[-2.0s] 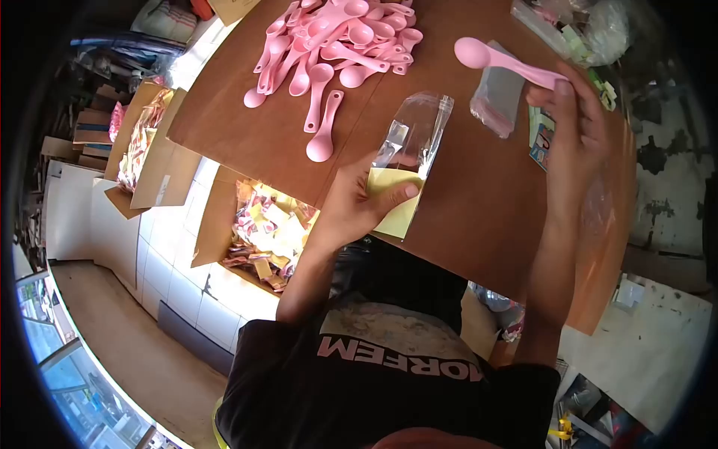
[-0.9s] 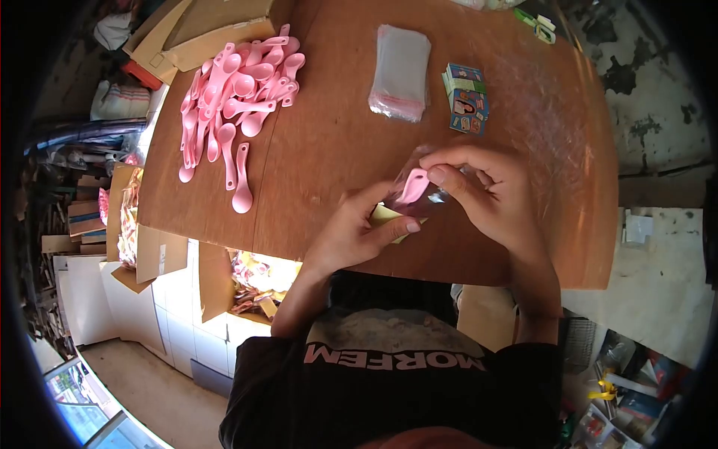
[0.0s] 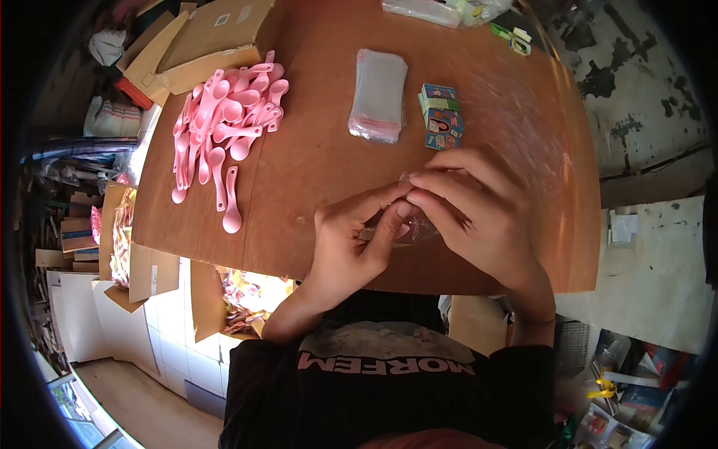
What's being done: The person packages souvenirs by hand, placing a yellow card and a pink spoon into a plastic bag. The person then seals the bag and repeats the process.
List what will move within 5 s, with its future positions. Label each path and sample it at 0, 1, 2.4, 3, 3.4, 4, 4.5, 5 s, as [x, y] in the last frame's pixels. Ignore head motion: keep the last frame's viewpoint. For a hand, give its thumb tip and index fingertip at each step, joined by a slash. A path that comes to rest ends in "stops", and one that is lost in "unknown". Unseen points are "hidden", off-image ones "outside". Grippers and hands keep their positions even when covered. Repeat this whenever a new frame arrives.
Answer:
clear plastic bag: [411, 219] [379, 217] [401, 207] [399, 215] [397, 227] [388, 226] [364, 222] [367, 233]
yellow card: hidden hidden [396, 236] [394, 246] [393, 247] [382, 250] [361, 237] [367, 247]
pink plastic spoon: [405, 222] hidden [391, 209] [390, 208] [390, 209] [381, 210] [354, 198] [368, 210]
left hand: [404, 207]/[411, 185] [370, 212]/[369, 187] [386, 208]/[389, 181] [379, 201]/[387, 179] [370, 201]/[381, 190] [380, 223]/[376, 203] [334, 200]/[350, 185] [355, 243]/[370, 190]
right hand: [423, 191]/[421, 178] [526, 128]/[527, 121] [419, 203]/[417, 190] [428, 199]/[427, 185] [431, 202]/[425, 199] [417, 221]/[412, 206] [396, 228]/[384, 203] [383, 218]/[381, 211]

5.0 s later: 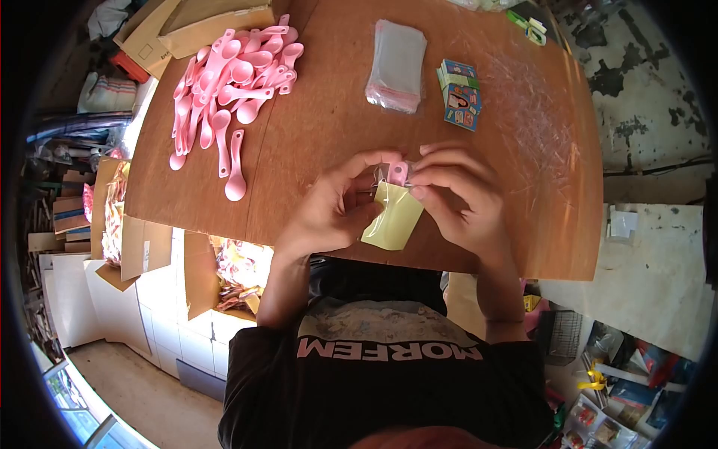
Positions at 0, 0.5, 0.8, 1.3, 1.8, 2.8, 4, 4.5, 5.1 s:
clear plastic bag: [395, 201] [406, 190] [417, 187] [412, 197] [414, 195] [415, 186] [419, 211] [421, 208] [237, 210]
yellow card: [394, 217] [401, 213] [414, 216] [415, 227] [412, 220] [412, 218] [416, 226] [416, 223] [255, 220]
pink plastic spoon: [397, 176] [400, 168] [409, 180] [402, 201] [400, 204] [398, 194] [402, 182] [401, 184] [210, 204]
left hand: [377, 212]/[398, 157] [381, 202]/[393, 145] [405, 192]/[401, 140] [382, 153]/[389, 153] [394, 162]/[396, 164] [345, 154]/[389, 114] [382, 175]/[399, 167] [385, 183]/[396, 183] [204, 223]/[183, 210]
right hand: [415, 186]/[416, 178] [420, 189]/[419, 152] [428, 171]/[423, 161] [419, 192]/[414, 184] [429, 175]/[439, 162] [432, 197]/[425, 183] [456, 188]/[450, 178] [456, 197]/[452, 186] [434, 198]/[450, 155]

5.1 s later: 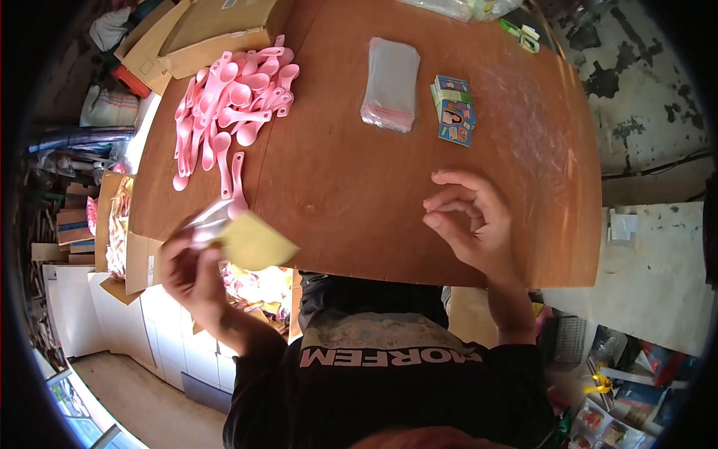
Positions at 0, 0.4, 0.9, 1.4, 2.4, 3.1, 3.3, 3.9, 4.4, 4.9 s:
clear plastic bag: hidden hidden [390, 86] [395, 81] [372, 178] [386, 217] [393, 250] [382, 288] [298, 230] [257, 233]
yellow card: [455, 122] hidden hidden hidden [458, 115] [424, 206] [416, 233] [377, 298] [303, 257] [271, 256]
left hand: [208, 246]/[188, 233] [196, 269]/[176, 274] [259, 189]/[249, 163] [362, 146]/[396, 120] [356, 178]/[352, 152] [394, 226]/[389, 185] [405, 243]/[406, 202] [392, 264]/[397, 231] [303, 256]/[293, 234] [263, 255]/[255, 238]
right hand: [426, 218]/[440, 176] [431, 117]/[430, 112] [408, 104]/[406, 100] [418, 85]/[413, 85] [464, 129]/[465, 121] [467, 200]/[472, 192] [442, 229]/[445, 217] [399, 282]/[396, 269] [311, 191]/[303, 168] [256, 181]/[240, 175]

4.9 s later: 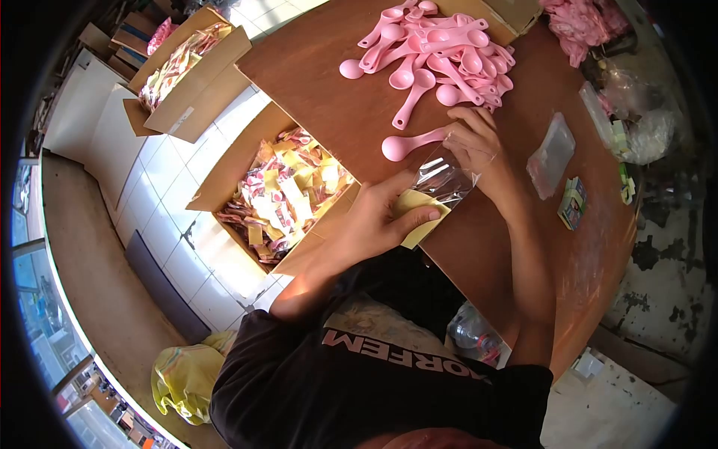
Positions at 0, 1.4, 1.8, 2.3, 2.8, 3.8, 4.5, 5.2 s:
clear plastic bag: [435, 191] [541, 269] [544, 273] [578, 262] [561, 289] [565, 275] [581, 252] [555, 252]
yellow card: [420, 217] [520, 278] [526, 286] [574, 272] [544, 304] hidden [578, 263] [545, 269]
pink plastic spoon: [417, 141] [575, 263] [561, 272] [573, 265] [552, 284] [551, 270] [571, 249] [551, 251]
left hand: [431, 215]/[426, 193] [533, 276]/[543, 251] [538, 279]/[546, 261] [557, 279]/[582, 242] [569, 268]/[577, 263] [569, 266]/[575, 251] [580, 277]/[599, 236] [552, 238]/[559, 228]
right hand: [449, 144]/[442, 128] [602, 270]/[610, 264] [585, 275]/[598, 270] [592, 274]/[601, 267] [596, 277]/[604, 275] [618, 249]/[616, 240] [587, 261]/[591, 256] [571, 258]/[568, 247]

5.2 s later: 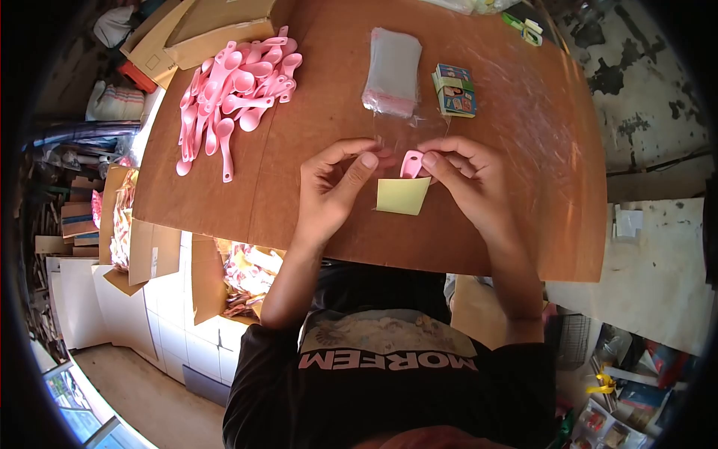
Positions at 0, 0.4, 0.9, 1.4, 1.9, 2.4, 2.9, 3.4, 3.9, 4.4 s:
clear plastic bag: [405, 166] [398, 186] [396, 209] [395, 209] [282, 256] hidden hidden hidden hidden hidden
yellow card: [402, 195] [396, 211] [392, 226] [392, 224] [292, 260] hidden hidden hidden hidden hidden
pink plastic spoon: [411, 167] [406, 177] [404, 186] [402, 188] [271, 254] hidden hidden hidden hidden hidden
left hand: [376, 160]/[381, 143] [371, 165]/[375, 156] [362, 173]/[373, 164] [369, 188]/[376, 175] [267, 262]/[264, 245] [245, 448]/outside outside outside outside [368, 114]/[382, 88]
right hand: [428, 158]/[420, 148] [425, 166]/[417, 156] [432, 181]/[421, 176] [424, 197]/[418, 181] [410, 216]/[408, 173] [417, 215]/[411, 188] [423, 220]/[419, 198] [404, 192]/[395, 177] [398, 92]/[405, 86] [407, 106]/[408, 103]

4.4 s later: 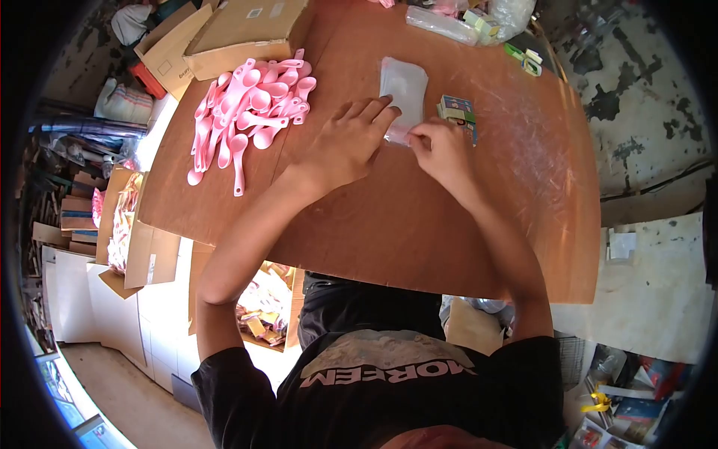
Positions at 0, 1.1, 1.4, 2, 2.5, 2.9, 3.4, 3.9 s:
clear plastic bag: [403, 103] [394, 194] [379, 204] [393, 219] [394, 211] [320, 183] [293, 179] [369, 190]
yellow card: [461, 120] [440, 169] [409, 186] [388, 227] [371, 246] [314, 216] [296, 210] [360, 210]
pink plastic spoon: [263, 121] [263, 121] [263, 121] [263, 121] [263, 121] [263, 121] [268, 115] [439, 135]
left hand: [377, 142]/[392, 118] [391, 199]/[385, 161] [389, 206]/[385, 166] [412, 210]/[412, 174] [405, 212]/[402, 168] [321, 195]/[314, 184] [296, 187]/[290, 177] [371, 191]/[365, 167]
right hand: [413, 135]/[414, 133] [478, 162]/[480, 151] [442, 176]/[443, 169] [418, 207]/[405, 198] [396, 215]/[393, 210] [330, 112]/[323, 109] [285, 112]/[274, 100] [490, 121]/[495, 108]

